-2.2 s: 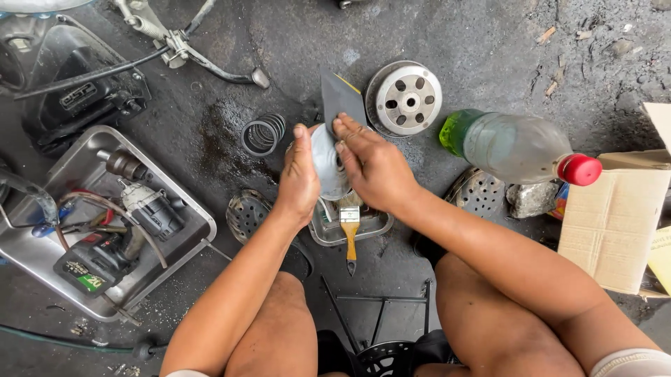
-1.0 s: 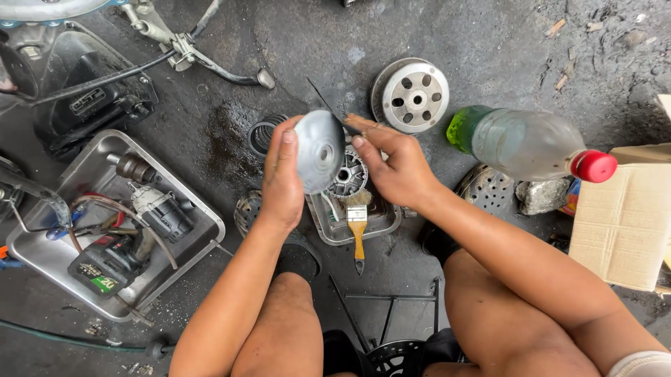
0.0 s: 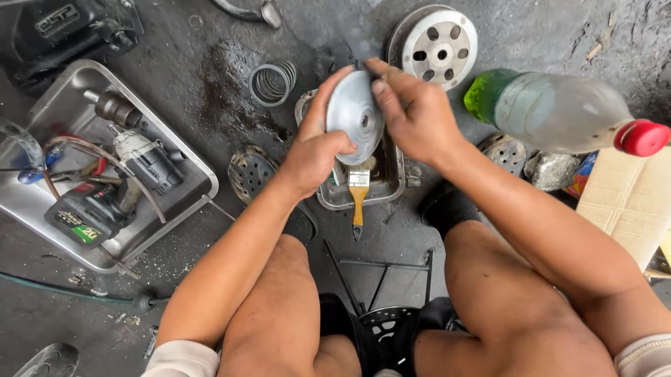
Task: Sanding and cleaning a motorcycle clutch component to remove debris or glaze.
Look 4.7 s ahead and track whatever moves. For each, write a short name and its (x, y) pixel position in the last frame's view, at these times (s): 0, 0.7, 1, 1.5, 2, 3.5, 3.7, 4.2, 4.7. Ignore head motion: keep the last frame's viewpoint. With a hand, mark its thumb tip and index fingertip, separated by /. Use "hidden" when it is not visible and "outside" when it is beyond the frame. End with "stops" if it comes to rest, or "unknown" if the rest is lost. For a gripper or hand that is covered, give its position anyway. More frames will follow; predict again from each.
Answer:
dark grey sandpaper sheet: (359, 54) (423, 74) (445, 79) (421, 93) (389, 102) (378, 107) (359, 112) (371, 108) (363, 106)
small silver pulley disc: (354, 117) (384, 163) (355, 179) stops
large finned silver pulley disc: (350, 131) (350, 131) (350, 131) (346, 124) (343, 122) (313, 155) (336, 148) (343, 138) (337, 137)
left hand: (347, 143)/(346, 71) (386, 165)/(383, 152) (356, 156)/(356, 126) (351, 158)/(351, 135) (364, 152)/(364, 103) (290, 124)/(333, 119) (323, 110)/(356, 114) (342, 94)/(372, 104) (331, 88)/(367, 93)
right hand: (374, 95)/(366, 68) (480, 46)/(459, 46) (473, 67)/(472, 62) (434, 94)/(437, 92) (407, 122)/(395, 104) (368, 135)/(364, 131) (358, 149)/(349, 129) (365, 146)/(354, 124) (352, 143)/(344, 123)

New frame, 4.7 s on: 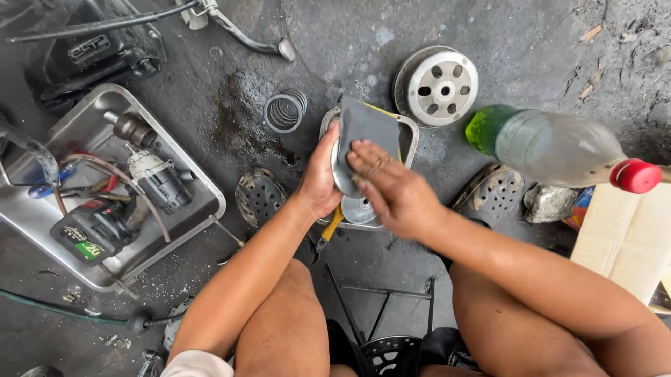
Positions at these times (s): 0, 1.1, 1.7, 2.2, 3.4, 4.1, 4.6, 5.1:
dark grey sandpaper sheet: (368, 138) (379, 128) (368, 104) (363, 112) (373, 115) (355, 113) (361, 135) (358, 115)
large finned silver pulley disc: (342, 165) (349, 175) (349, 156) (346, 165) (334, 150) (360, 169) (337, 158) (340, 145)
left hand: (339, 120)/(372, 126) (337, 126)/(378, 134) (346, 143)/(350, 112) (336, 144)/(344, 114) (297, 132)/(323, 109) (333, 147)/(341, 142) (326, 123)/(333, 140) (335, 112)/(342, 128)
right hand: (357, 172)/(349, 153) (361, 184)/(352, 158) (375, 159)/(367, 136) (363, 161)/(354, 141) (385, 137)/(376, 141) (373, 144)/(358, 123) (355, 176)/(345, 149) (365, 154)/(355, 134)

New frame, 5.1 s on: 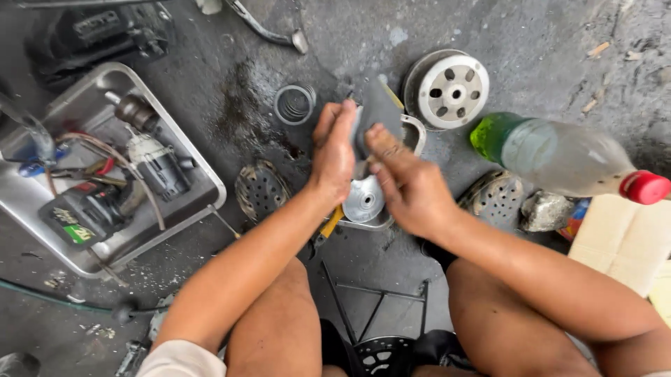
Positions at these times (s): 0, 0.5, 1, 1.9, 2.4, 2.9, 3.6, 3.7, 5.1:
dark grey sandpaper sheet: (377, 113) (390, 110) (383, 113) (375, 119) (380, 113) (382, 83) (387, 104) (388, 90) (380, 98)
large finned silver pulley disc: (356, 141) (372, 135) (369, 139) (359, 147) (365, 129) (364, 125) (357, 151) (367, 148) (355, 142)
left hand: (354, 109)/(359, 126) (364, 109)/(363, 126) (363, 116)/(356, 133) (352, 121)/(345, 136) (363, 121)/(347, 128) (328, 129)/(346, 116) (344, 107)/(376, 110) (344, 113)/(359, 113) (340, 121)/(352, 140)
right hand: (381, 153)/(373, 132) (397, 144)/(388, 122) (391, 132)/(379, 136) (380, 133)/(372, 120) (382, 132)/(371, 152) (408, 113)/(389, 118) (377, 153)/(372, 122) (379, 146)/(373, 118) (378, 141)/(371, 119)

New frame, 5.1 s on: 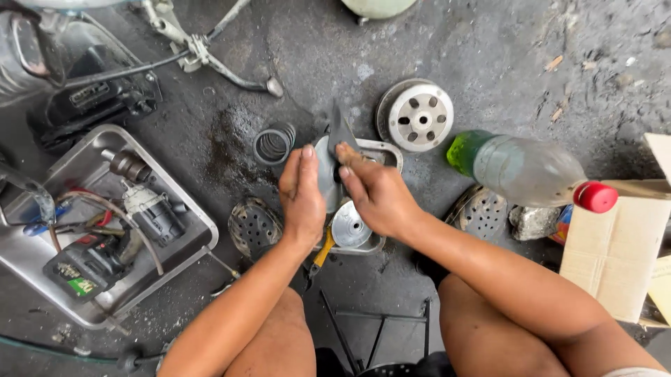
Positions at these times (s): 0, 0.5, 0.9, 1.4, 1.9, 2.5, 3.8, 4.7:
dark grey sandpaper sheet: (341, 131) (341, 143) (347, 147) (350, 118) (329, 147) (380, 126) (306, 174) (332, 186)
large finned silver pulley disc: (326, 173) (326, 171) (329, 162) (337, 162) (343, 196) (285, 193) (317, 195) (309, 211)
left hand: (309, 155)/(323, 171) (306, 155)/(321, 168) (308, 150)/(321, 159) (292, 144)/(328, 136) (313, 160)/(354, 164) (238, 181)/(312, 141) (305, 162)/(326, 171) (290, 182)/(316, 186)
right hand: (344, 171)/(336, 151) (348, 163)/(340, 151) (351, 171)/(341, 181) (383, 150)/(371, 156) (364, 167)/(348, 148) (429, 90)/(412, 103) (316, 206)/(308, 188) (333, 197)/(327, 175)

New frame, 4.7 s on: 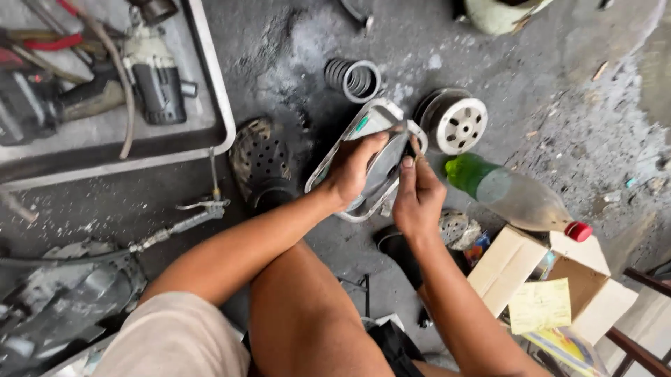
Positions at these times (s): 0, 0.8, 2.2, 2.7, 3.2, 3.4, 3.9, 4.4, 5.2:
dark grey sandpaper sheet: (407, 149) (389, 138) hidden hidden hidden hidden (417, 82) (427, 103) (401, 110)
large finned silver pulley disc: (386, 162) (378, 149) hidden hidden hidden (417, 112) (391, 137) (389, 145) (373, 143)
right hand: (405, 159)/(405, 137) (396, 158)/(393, 172) unknown

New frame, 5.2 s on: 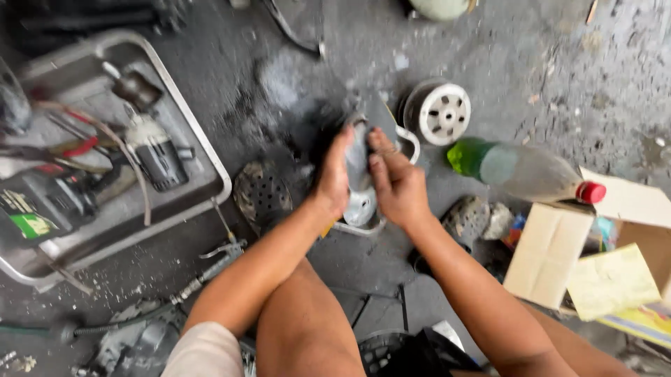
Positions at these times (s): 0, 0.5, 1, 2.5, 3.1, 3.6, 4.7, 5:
dark grey sandpaper sheet: (375, 117) hidden hidden (361, 147) (377, 91) (385, 102) (389, 104) (384, 111)
large finned silver pulley disc: (358, 155) hidden hidden (328, 113) (348, 139) (355, 129) (366, 150) (367, 148)
left hand: (357, 117)/(373, 116) (382, 124)/(386, 107) (368, 112)/(367, 96) (283, 105)/(303, 94) (323, 123)/(341, 97) (354, 110)/(376, 89) (374, 107)/(385, 120) (364, 116)/(378, 109)
right hand: (373, 156)/(369, 133) (396, 131)/(385, 118) unknown

